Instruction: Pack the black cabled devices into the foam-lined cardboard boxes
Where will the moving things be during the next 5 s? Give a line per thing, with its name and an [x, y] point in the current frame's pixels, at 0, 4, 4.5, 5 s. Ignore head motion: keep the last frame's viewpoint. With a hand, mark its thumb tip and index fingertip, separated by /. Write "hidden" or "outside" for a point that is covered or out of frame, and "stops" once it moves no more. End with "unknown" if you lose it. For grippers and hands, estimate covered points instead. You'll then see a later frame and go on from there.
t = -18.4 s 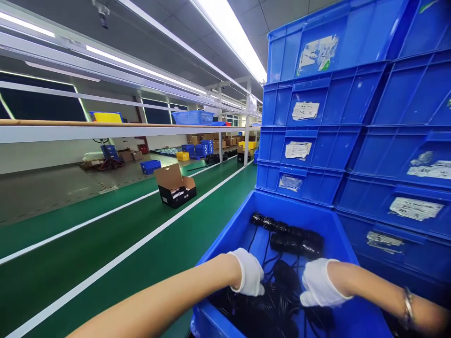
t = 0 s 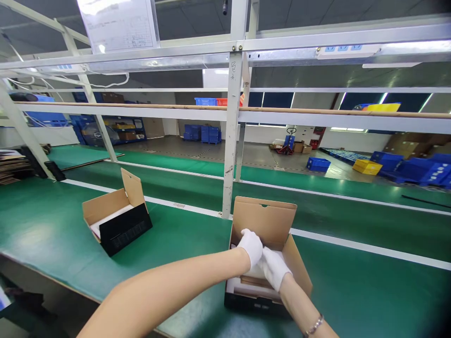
black round device with cable: hidden [301, 275] [366, 332] [367, 331]
left hand: [256, 251]/[256, 246] [285, 260]/[309, 275] [327, 284]/[374, 329] [326, 273]/[395, 335]

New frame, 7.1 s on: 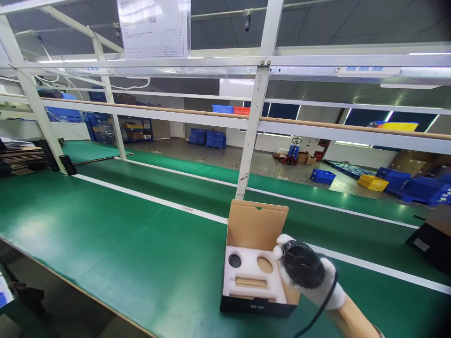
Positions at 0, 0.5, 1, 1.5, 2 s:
black round device with cable: [303, 264] [305, 264] [265, 254] [267, 263] [274, 261]
right hand: [318, 255]/[279, 242] [317, 259]/[282, 243] [267, 260]/[266, 249] [266, 253]/[266, 245] [274, 239]/[266, 231]

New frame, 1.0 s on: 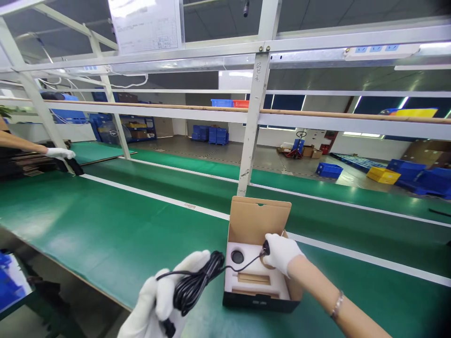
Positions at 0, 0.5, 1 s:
black round device with cable: [267, 250] [268, 260] [274, 258]
right hand: [270, 256]/[269, 245] [268, 249]/[269, 241] [275, 236]/[267, 228]

